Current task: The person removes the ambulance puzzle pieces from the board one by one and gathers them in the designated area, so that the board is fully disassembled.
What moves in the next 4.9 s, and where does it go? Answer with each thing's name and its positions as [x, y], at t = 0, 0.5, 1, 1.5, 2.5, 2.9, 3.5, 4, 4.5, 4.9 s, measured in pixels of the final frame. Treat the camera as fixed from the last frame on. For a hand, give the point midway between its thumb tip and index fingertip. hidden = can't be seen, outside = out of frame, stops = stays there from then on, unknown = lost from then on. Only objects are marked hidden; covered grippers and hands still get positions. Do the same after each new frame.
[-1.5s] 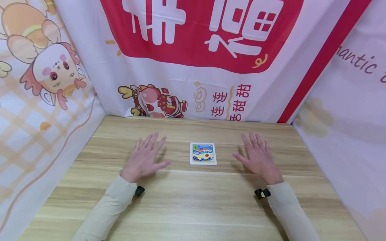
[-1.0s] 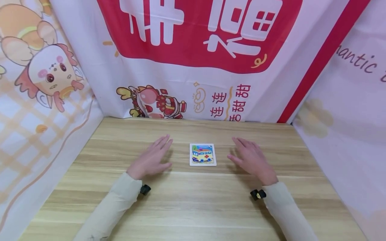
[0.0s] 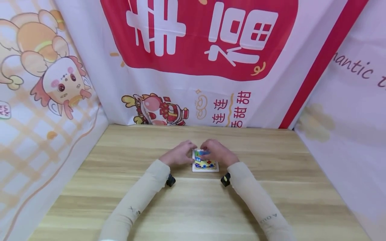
green puzzle corner piece: [197, 154] [197, 154] [198, 155] [199, 155] [197, 155] [198, 155] [198, 154] [197, 154] [210, 150] [228, 151]
right hand: [197, 153] [196, 155] [197, 156] [198, 155] [197, 156] [197, 155] [198, 154] [195, 150] [209, 147] [227, 148]

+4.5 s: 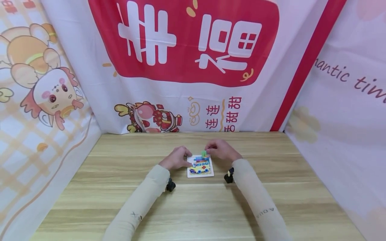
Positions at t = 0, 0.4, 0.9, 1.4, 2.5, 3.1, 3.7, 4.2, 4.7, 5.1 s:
green puzzle corner piece: [204, 154] [221, 154] [225, 154] [225, 155] hidden hidden hidden hidden hidden hidden
right hand: [203, 151] [220, 151] [225, 151] [223, 152] [199, 160] [199, 161] [199, 160] [199, 159] [198, 157] [199, 156]

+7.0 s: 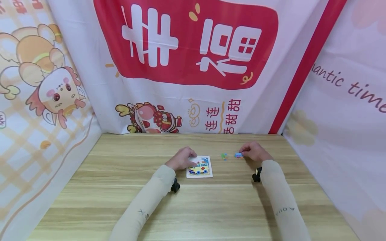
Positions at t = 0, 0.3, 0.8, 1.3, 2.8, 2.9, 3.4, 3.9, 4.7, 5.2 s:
blue puzzle corner piece: [206, 161] [206, 161] [206, 161] [206, 161] [206, 159] [206, 159] [207, 158] [230, 153] [253, 155] [253, 156]
right hand: [238, 153] [237, 154] [213, 157] [204, 161] [204, 159] [203, 158] [206, 154] [229, 149] [251, 151] [250, 152]

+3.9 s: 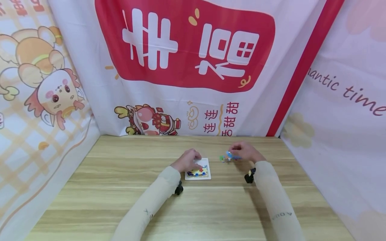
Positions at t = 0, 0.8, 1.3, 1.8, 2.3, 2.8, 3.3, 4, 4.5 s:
blue puzzle corner piece: [229, 155] [251, 157] stops
left hand: [199, 163] [199, 163] [199, 163] [199, 162] [191, 162] [187, 166] stops
right hand: [228, 151] [249, 153] [248, 155] [245, 152] [213, 158] [193, 165] stops

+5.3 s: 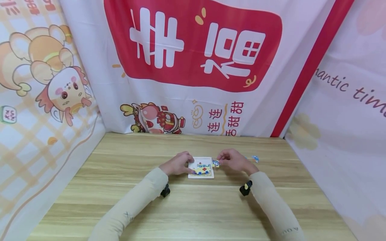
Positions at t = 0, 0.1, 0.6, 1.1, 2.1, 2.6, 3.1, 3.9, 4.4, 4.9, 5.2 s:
puzzle piece with ambulance windshield: [216, 163] [221, 164] [229, 167] [228, 168] hidden hidden hidden hidden hidden [228, 168] [228, 168]
yellow puzzle center piece with windows: [200, 167] [200, 167] [200, 167] [200, 167] [200, 167] [201, 167] [200, 166] [200, 166] [203, 164] [223, 163] [237, 164]
right hand: [216, 161] [221, 161] [230, 164] [228, 164] [200, 163] [198, 164] [198, 164] [198, 162] [201, 159] [221, 157] [236, 158]

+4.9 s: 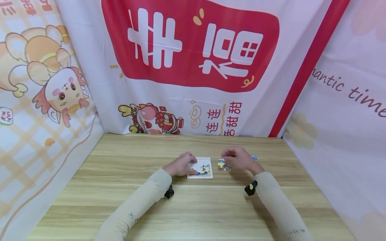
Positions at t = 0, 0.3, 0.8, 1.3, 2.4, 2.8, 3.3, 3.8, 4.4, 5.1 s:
yellow puzzle center piece with windows: [221, 163] [236, 164] [242, 167] stops
puzzle piece with red cross: [206, 167] [206, 167] [206, 167] [206, 167] [206, 167] [205, 168] [205, 168] [205, 167] [207, 164] [235, 160]
right hand: [220, 157] [234, 158] [240, 162] [238, 162] [205, 167] [204, 168] [205, 168] [206, 164] [207, 162] [236, 159]

